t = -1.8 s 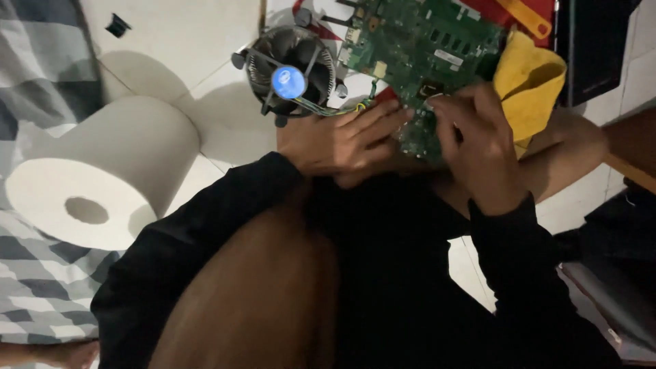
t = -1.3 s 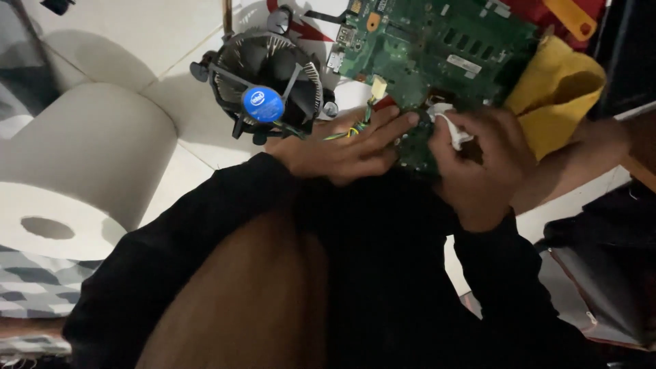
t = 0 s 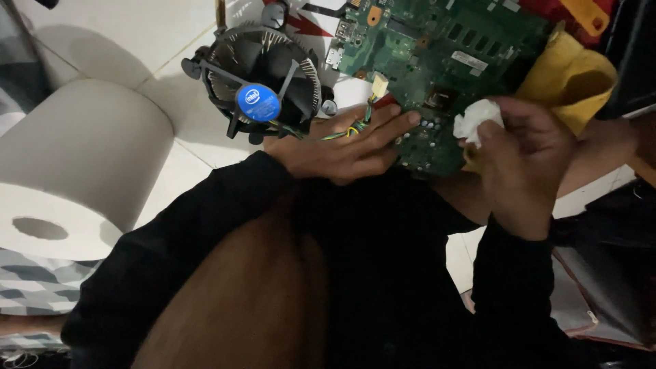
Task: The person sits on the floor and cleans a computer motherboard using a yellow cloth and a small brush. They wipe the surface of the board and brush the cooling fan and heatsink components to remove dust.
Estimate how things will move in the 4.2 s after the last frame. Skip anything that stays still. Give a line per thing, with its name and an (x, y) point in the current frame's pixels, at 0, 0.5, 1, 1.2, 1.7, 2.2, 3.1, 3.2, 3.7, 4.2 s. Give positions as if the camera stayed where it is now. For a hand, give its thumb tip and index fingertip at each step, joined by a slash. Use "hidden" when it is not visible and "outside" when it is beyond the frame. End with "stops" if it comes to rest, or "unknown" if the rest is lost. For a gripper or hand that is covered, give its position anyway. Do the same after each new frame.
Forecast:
crumpled white tissue: (477, 120) (436, 108) (475, 96) (567, 9) (621, 10) stops
yellow cloth: (569, 82) (569, 82) (569, 82) (569, 82) (569, 82) (510, 119) (447, 96) (443, 90) (454, 102) (456, 112)
left hand: (383, 155)/(390, 145) (372, 153)/(391, 146) (365, 148)/(385, 140) (374, 146)/(390, 144) (385, 156)/(394, 142) (397, 147)/(417, 139) (392, 161)/(401, 147) (395, 164)/(405, 149) (394, 175)/(399, 162) (393, 169)/(408, 152)
right hand: (482, 119)/(490, 102) (445, 109)/(439, 104) (492, 90)/(487, 81) (575, 7)/outside (617, 59)/outside (517, 151)/(529, 152) (446, 128)/(434, 114) (438, 131)/(427, 120) (450, 134)/(443, 121) (450, 146)/(441, 138)

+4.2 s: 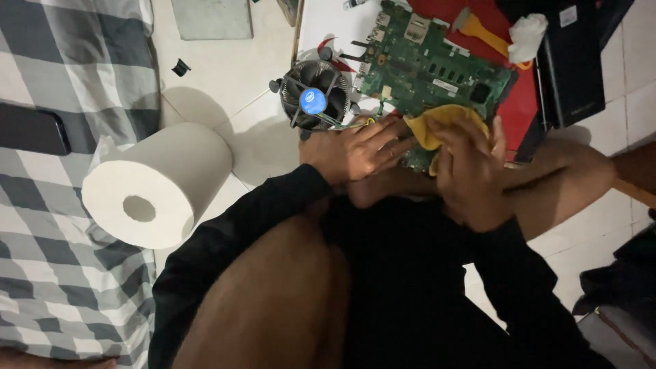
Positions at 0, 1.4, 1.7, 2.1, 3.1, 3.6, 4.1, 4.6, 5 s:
yellow cloth: (446, 125) (492, 107) (490, 107) (484, 109) (474, 98) (454, 97) (455, 97) (456, 94) (473, 94)
left hand: (402, 155)/(411, 141) (410, 131)/(426, 108) (407, 126)/(426, 108) (410, 123)/(429, 107) (404, 127)/(431, 101) (402, 122)/(416, 106) (403, 127)/(412, 108) (407, 142)/(410, 113) (409, 136)/(416, 109)
right hand: (443, 142)/(434, 134) (495, 131)/(506, 127) (493, 131)/(504, 128) (476, 127)/(485, 122) (462, 114)/(470, 110) (454, 130)/(431, 111) (457, 142)/(429, 107) (449, 151)/(427, 107) (468, 128)/(462, 99)

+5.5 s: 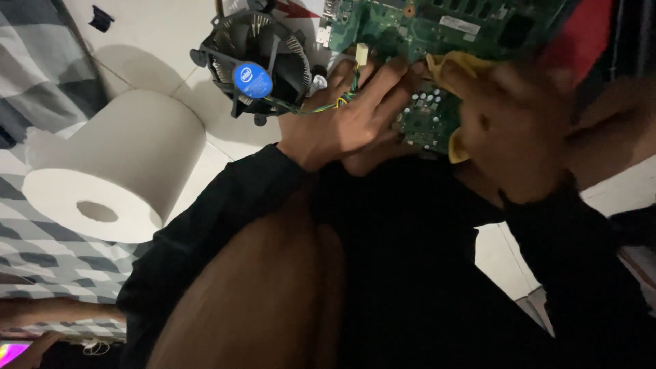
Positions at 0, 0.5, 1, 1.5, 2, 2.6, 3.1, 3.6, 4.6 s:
yellow cloth: (459, 80) (556, 165) (530, 328) stops
CPU cooling fan with heatsink: (258, 63) (258, 63) (266, 60) (229, 75) (289, 9) (299, 3) (313, 20) (307, 25) (307, 33)
small orange brush: hidden outside outside outside (325, 307) hidden hidden hidden hidden
left hand: (406, 112)/(408, 76) (361, 118)/(402, 107) (306, 118)/outside (267, 127)/(185, 20) (248, 57)/outside (304, 54)/outside (299, 55)/(268, 22) (249, 13)/(314, 12) (247, 14)/outside
right hand: (471, 96)/(439, 74) (551, 76)/(552, 45) outside outside (401, 92)/(395, 66) (368, 170)/(357, 66) (341, 120)/(324, 123) (335, 123)/(324, 134) (348, 115)/(334, 129)

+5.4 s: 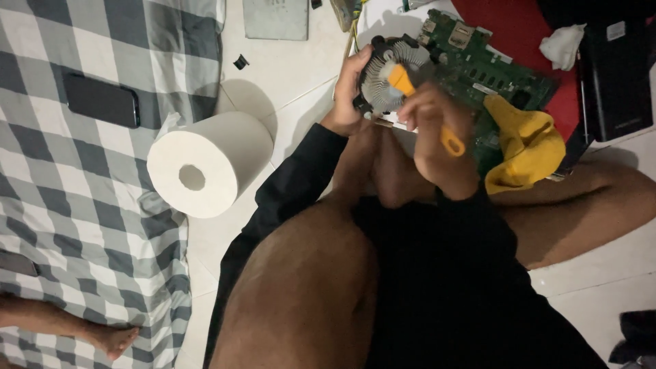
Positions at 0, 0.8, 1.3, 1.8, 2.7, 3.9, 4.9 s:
CPU cooling fan with heatsink: (392, 75) (389, 70) (388, 72) (378, 71) (396, 87) (388, 100) (389, 105)
small orange brush: (420, 106) (426, 141) (474, 98) (465, 112) (510, 103) (433, 128) (431, 122)
left hand: (369, 67)/(382, 46) (377, 100)/(366, 42) (386, 104)/(360, 45) (374, 98)/(361, 37) (405, 114)/(401, 48) (400, 131)/(404, 85) (395, 153)/(404, 78)
right hand: (419, 108)/(402, 126) (424, 132)/(418, 151) (465, 96)/(452, 123) (478, 84)/(464, 121) (506, 104)/(493, 122) (420, 121)/(406, 123) (423, 125)/(425, 145)

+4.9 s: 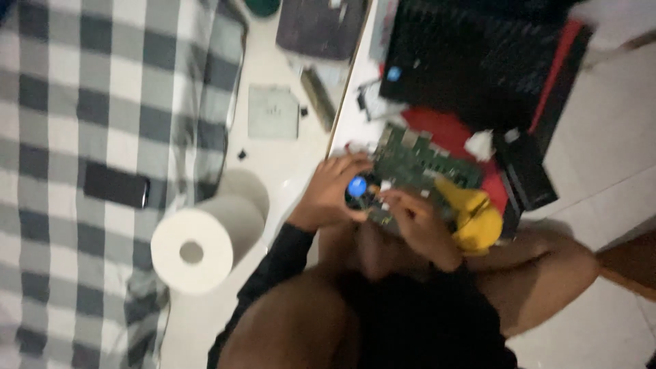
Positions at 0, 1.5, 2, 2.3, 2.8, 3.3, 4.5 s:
small orange brush: (395, 199) (425, 190) (417, 201) (417, 196) (418, 194) (414, 200) (416, 206)
left hand: (371, 225)/(372, 168) (379, 205)/(366, 152) (368, 191)/(364, 153) stops
right hand: (389, 201)/(393, 216) (420, 181)/(411, 191) (408, 192)/(399, 194) (412, 191)/(401, 197) (413, 188)/(402, 193) (404, 192)/(395, 196) (407, 196)/(402, 205)

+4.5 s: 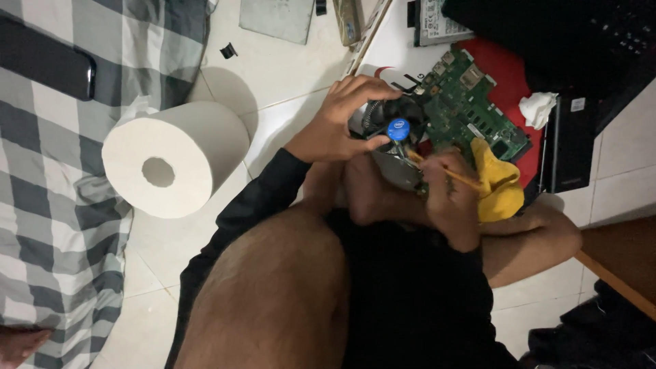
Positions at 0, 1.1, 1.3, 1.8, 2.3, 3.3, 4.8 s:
CPU cooling fan with heatsink: (391, 122) (397, 120) (398, 121) (398, 119) (397, 119) (427, 159) (377, 135)
small orange brush: (443, 170) (446, 157) (454, 157) (456, 157) (478, 165) (487, 197) (435, 163)
left hand: (393, 140)/(401, 93) (399, 165)/(408, 94) (398, 165)/(407, 94) (396, 163)/(402, 93) (395, 164)/(402, 91) (410, 198)/(439, 118) (382, 171)/(383, 104)
right hand: (437, 156)/(425, 165) (439, 145)/(422, 149) (443, 143)/(424, 150) (451, 141)/(430, 155) (476, 152)/(452, 168) (447, 183)/(452, 170) (421, 155)/(408, 158)

